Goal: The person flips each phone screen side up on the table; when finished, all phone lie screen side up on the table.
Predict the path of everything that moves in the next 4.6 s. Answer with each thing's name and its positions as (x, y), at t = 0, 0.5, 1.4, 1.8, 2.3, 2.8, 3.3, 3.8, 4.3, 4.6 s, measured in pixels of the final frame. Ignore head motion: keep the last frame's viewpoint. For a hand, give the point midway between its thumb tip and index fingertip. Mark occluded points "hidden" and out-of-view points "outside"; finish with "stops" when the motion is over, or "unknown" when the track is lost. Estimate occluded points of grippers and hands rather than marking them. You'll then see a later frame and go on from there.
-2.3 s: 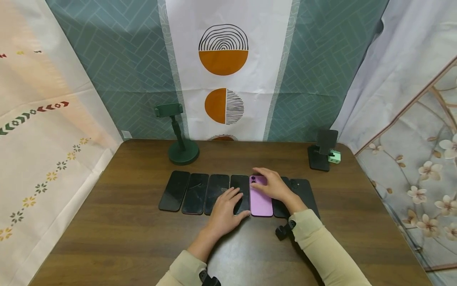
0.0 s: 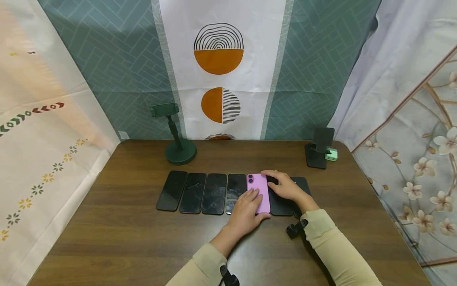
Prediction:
left hand: (265, 206) (265, 203) (265, 199) (264, 197) (258, 195) (255, 199) (255, 204) stops

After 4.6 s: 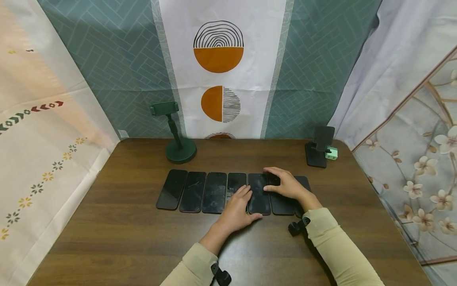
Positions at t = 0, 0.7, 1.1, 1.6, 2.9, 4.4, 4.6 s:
left hand: (256, 203) (271, 203) (280, 208) (286, 210) (286, 204) (285, 197) (285, 197)
right hand: (262, 179) (277, 176) (279, 183) (280, 183) (285, 179) stops

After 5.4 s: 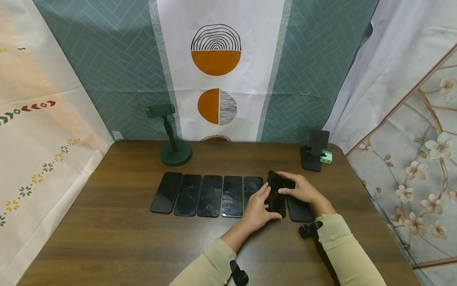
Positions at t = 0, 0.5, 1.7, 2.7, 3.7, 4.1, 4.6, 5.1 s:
black smartphone: (299, 202) (299, 202) (299, 202) (299, 202) (299, 196) (297, 194) stops
left hand: (274, 201) (273, 206) (296, 214) (300, 214) (300, 207) (300, 205) (297, 203) (295, 202)
right hand: (275, 182) (275, 183) (294, 184) (299, 184) (302, 181) (298, 181) (295, 184) (294, 186)

